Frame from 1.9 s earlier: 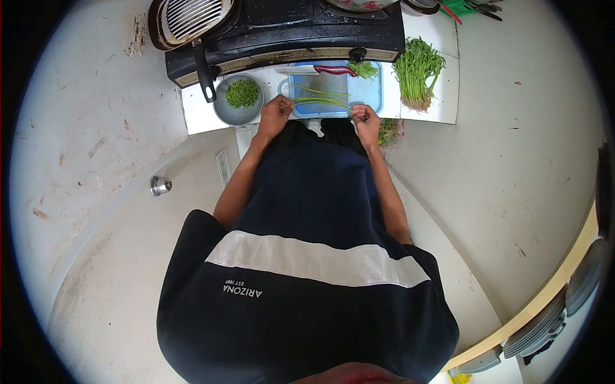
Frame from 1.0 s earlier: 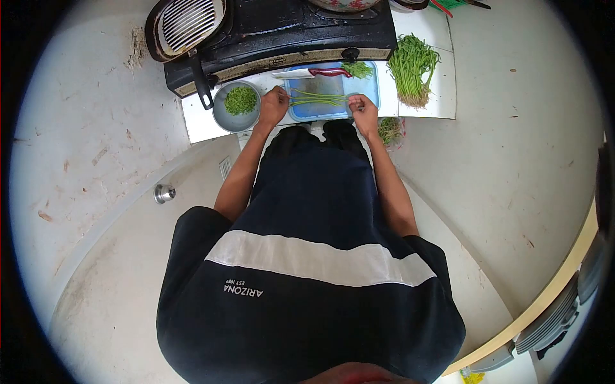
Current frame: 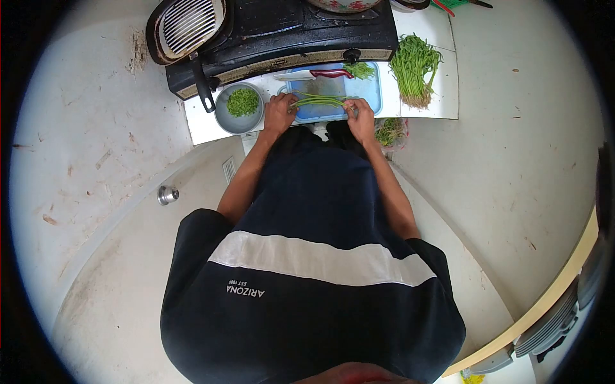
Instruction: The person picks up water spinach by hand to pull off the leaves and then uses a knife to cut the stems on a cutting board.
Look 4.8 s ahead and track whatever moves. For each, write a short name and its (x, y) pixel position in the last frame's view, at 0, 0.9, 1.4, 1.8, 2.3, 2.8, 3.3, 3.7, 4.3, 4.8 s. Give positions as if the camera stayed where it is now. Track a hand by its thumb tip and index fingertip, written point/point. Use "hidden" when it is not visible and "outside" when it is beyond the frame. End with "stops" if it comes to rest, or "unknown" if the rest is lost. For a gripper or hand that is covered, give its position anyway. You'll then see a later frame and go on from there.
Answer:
long water spinach stem: (319, 100) (317, 90) (313, 90) (309, 82) (312, 88) (305, 84) (310, 111) (305, 99) (286, 117) (302, 120)
left hand: (296, 108)/(296, 101) (294, 91)/(296, 85) (298, 90)/(296, 84) (296, 79)/(297, 75) (300, 81)/(301, 78) (288, 72)/(294, 70) (323, 97)/(327, 91) (306, 102)/(307, 98) (289, 115)/(288, 115) (309, 117)/(307, 116)
right hand: (347, 108)/(347, 104) (346, 106)/(346, 102) (336, 102)/(334, 97) (329, 102)/(328, 97) (325, 105)/(323, 101) (328, 99)/(319, 99) (329, 90)/(331, 88) (322, 99)/(326, 93) (323, 88)/(321, 82) (327, 77)/(323, 68)

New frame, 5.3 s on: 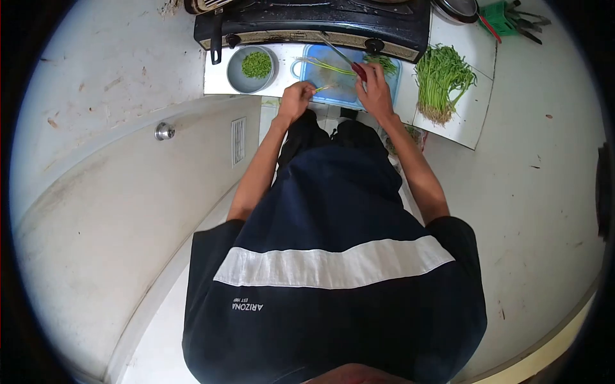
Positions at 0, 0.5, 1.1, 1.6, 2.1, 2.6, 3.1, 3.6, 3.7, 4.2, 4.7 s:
knife with red handle: (349, 61) (362, 104) (347, 103) stops
left hand: (312, 91)/(313, 88) (329, 88)/(328, 87) (328, 90)/(332, 86) (327, 88)/(330, 86) (331, 89)/(332, 86) stops
right hand: (359, 80)/(361, 68) (368, 121)/(373, 114) (350, 121)/(358, 116) (345, 119)/(353, 120) stops

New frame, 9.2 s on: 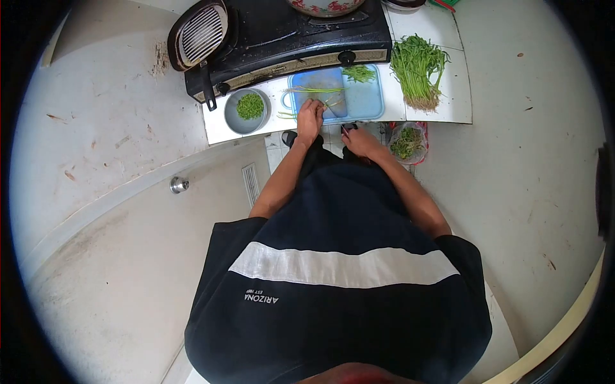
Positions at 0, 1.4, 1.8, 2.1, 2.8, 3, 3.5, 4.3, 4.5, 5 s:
knife with red handle: (339, 120) (357, 123) (360, 120) (362, 118) (364, 112) (367, 111) (370, 112) (353, 69) (359, 68) (362, 69)
long water spinach stem: (304, 113) (317, 105) (316, 96) (315, 92) (302, 92) stops
forked water spinach stem: (315, 90) (315, 90) (315, 90) (315, 90) (318, 89) (319, 89) (300, 66) (292, 83) (296, 82) (306, 79)
left hand: (322, 108)/(322, 108) (329, 110)/(332, 106) (329, 102)/(331, 99) (325, 98)/(327, 94) (336, 89)/(336, 83) (341, 91)/(343, 84) (311, 63)/(312, 58) (255, 76)/(254, 67) (262, 76)/(258, 66) (314, 83)/(316, 73)
right hand: (343, 138)/(350, 141) (358, 138)/(366, 143) (360, 134)/(367, 140) (362, 133)/(369, 139) (363, 126)/(368, 131) (366, 125)/(372, 130) (367, 125)/(373, 131) (337, 87)/(329, 87) (339, 84)/(335, 86) (342, 83)/(340, 85)

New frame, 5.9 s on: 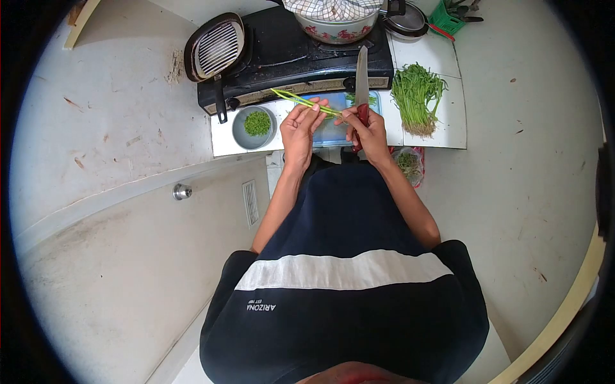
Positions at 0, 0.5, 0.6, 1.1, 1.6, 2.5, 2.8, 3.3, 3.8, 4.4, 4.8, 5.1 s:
knife with red handle: (362, 100) (359, 101) (360, 100) (359, 97) (359, 92) (347, 116) (350, 127) (343, 143) stops
forked water spinach stem: (311, 105) (312, 106) (313, 106) (313, 104) (317, 105) (321, 133) (320, 134) stops
right hand: (346, 113)/(344, 115) (344, 115)/(340, 115) (344, 114)/(340, 116) (343, 113)/(341, 114) (344, 109)/(344, 111) (347, 131)/(351, 132) (350, 138)/(357, 145) (345, 153)/(356, 159) stops

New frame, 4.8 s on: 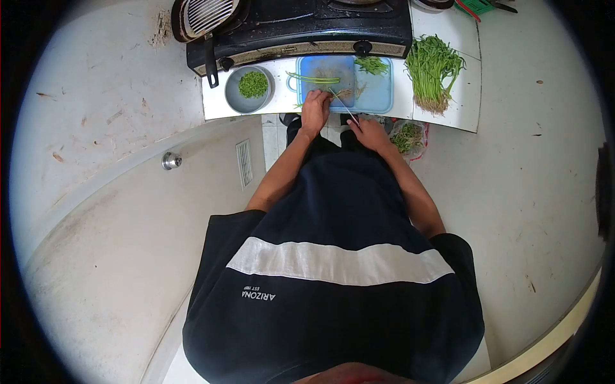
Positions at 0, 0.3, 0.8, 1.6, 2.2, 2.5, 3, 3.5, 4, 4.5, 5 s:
knife with red handle: (348, 109) (345, 111) (341, 110) (339, 104) (342, 108) (341, 110) (343, 112) (349, 108) (353, 110) (357, 128) (356, 133)
forked water spinach stem: (320, 100) (319, 100) (320, 100) (321, 100) (321, 100) (321, 101) (320, 101) (318, 94) (321, 85) (330, 85) hidden
left hand: (328, 100)/(330, 98) (329, 100)/(330, 97) (330, 100)/(331, 97) (329, 100)/(331, 99) (329, 100)/(331, 99) (331, 100)/(331, 97) (331, 100)/(332, 96) (330, 97)/(331, 94) (334, 90)/(336, 88) (346, 90)/(351, 88) (358, 88)/(366, 93)
right hand: (349, 123)/(360, 127) (348, 124)/(359, 130) (342, 122)/(353, 129) (338, 117)/(343, 122) (342, 119)/(348, 126) (339, 117)/(342, 120) (340, 121)/(344, 124) (351, 123)/(358, 129) (350, 126)/(358, 134) (348, 138)/(353, 152) (347, 138)/(344, 153)

